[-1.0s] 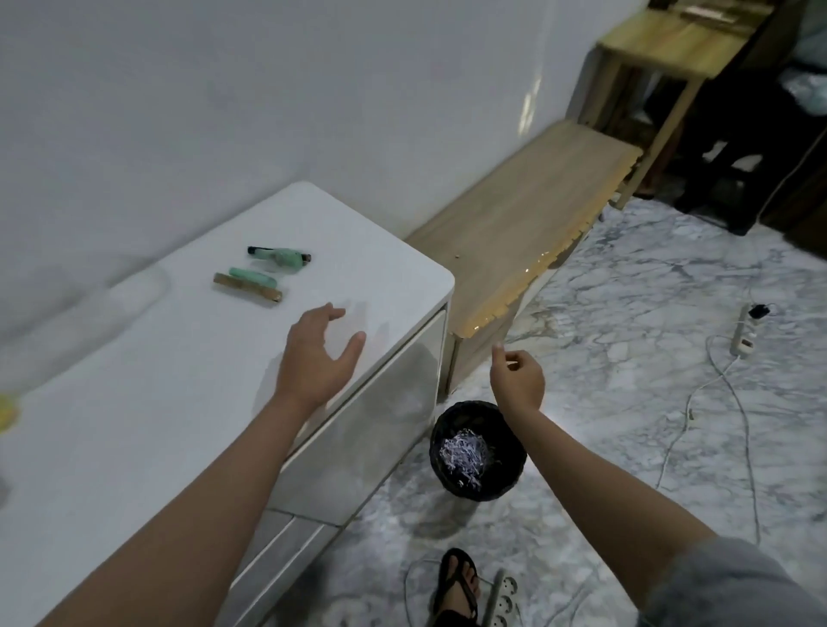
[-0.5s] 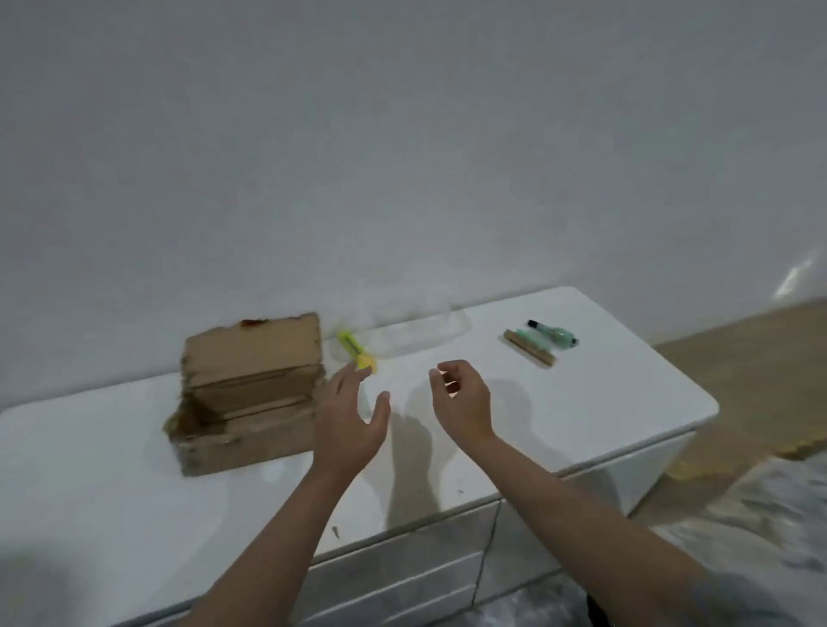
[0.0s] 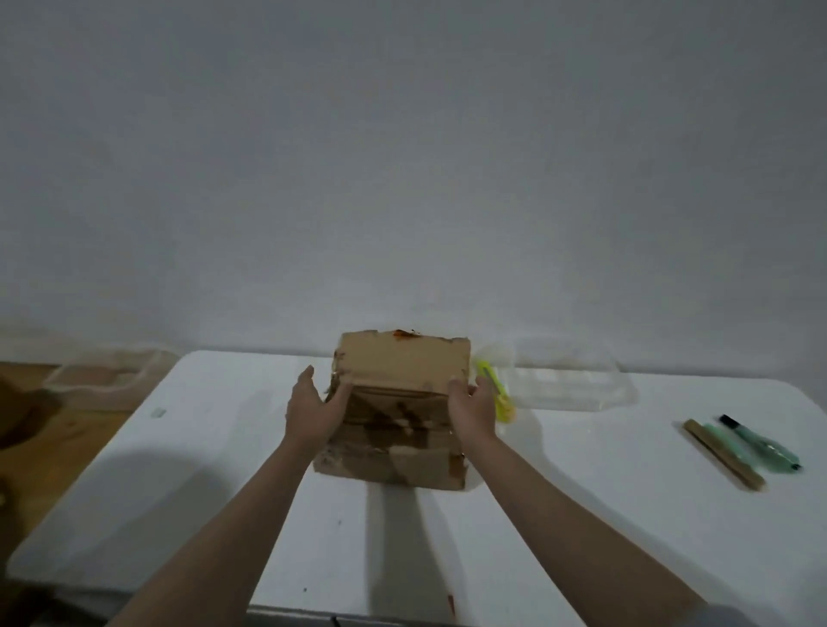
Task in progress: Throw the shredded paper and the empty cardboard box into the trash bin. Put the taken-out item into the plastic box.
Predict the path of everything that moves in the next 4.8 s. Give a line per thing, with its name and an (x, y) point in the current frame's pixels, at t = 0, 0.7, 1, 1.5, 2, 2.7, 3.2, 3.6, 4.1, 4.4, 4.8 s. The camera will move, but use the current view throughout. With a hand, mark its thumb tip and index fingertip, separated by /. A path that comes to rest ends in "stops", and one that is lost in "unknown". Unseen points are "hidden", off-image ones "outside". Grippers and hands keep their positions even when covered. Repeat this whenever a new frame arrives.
brown cardboard box: (398, 411) (389, 421) (403, 427) (699, 564) outside outside outside outside hidden hidden hidden
bunch of green and black pens with a brown stick: (740, 450) (740, 450) (740, 450) (740, 450) (740, 450) (740, 450) (740, 450) (740, 450) (740, 450) (720, 440) (694, 431)
left hand: (355, 378)/(312, 369) (326, 406)/(321, 395) (340, 400)/(351, 399) (618, 480)/(614, 473) outside outside outside (764, 510)/(746, 492) (553, 393)/(527, 388) (549, 378)/(508, 373) (548, 378)/(511, 362)
right hand: (456, 376)/(476, 375) (436, 398)/(436, 377) (461, 405)/(461, 394) (823, 587)/outside outside outside outside outside (704, 420)/(716, 415) (705, 447)/(720, 428) (693, 455)/(700, 430)

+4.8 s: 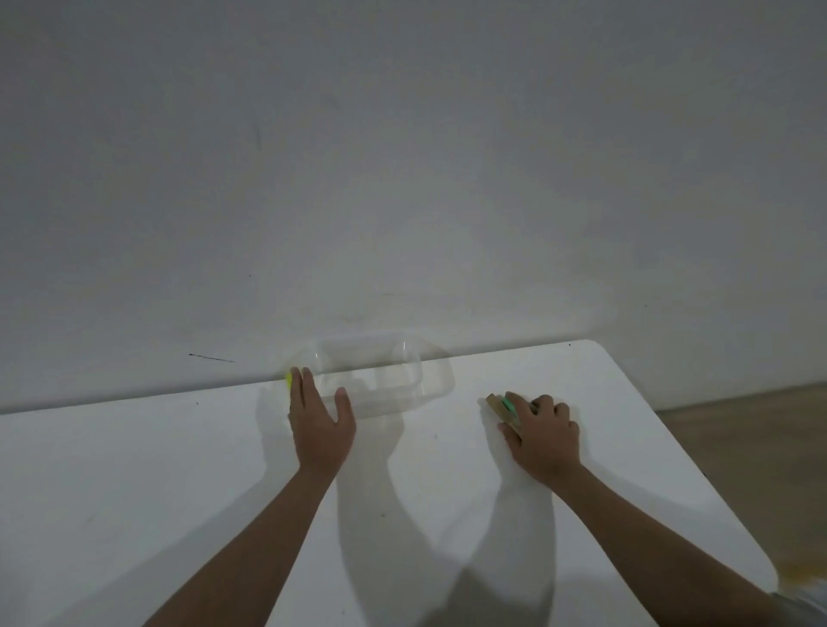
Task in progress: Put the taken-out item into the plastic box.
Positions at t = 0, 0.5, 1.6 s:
bunch of green and black pens with a brown stick: (508, 410) (459, 387) (361, 379)
right hand: (503, 437)/(512, 408) (447, 401)/(452, 367) (377, 354)/(369, 347)

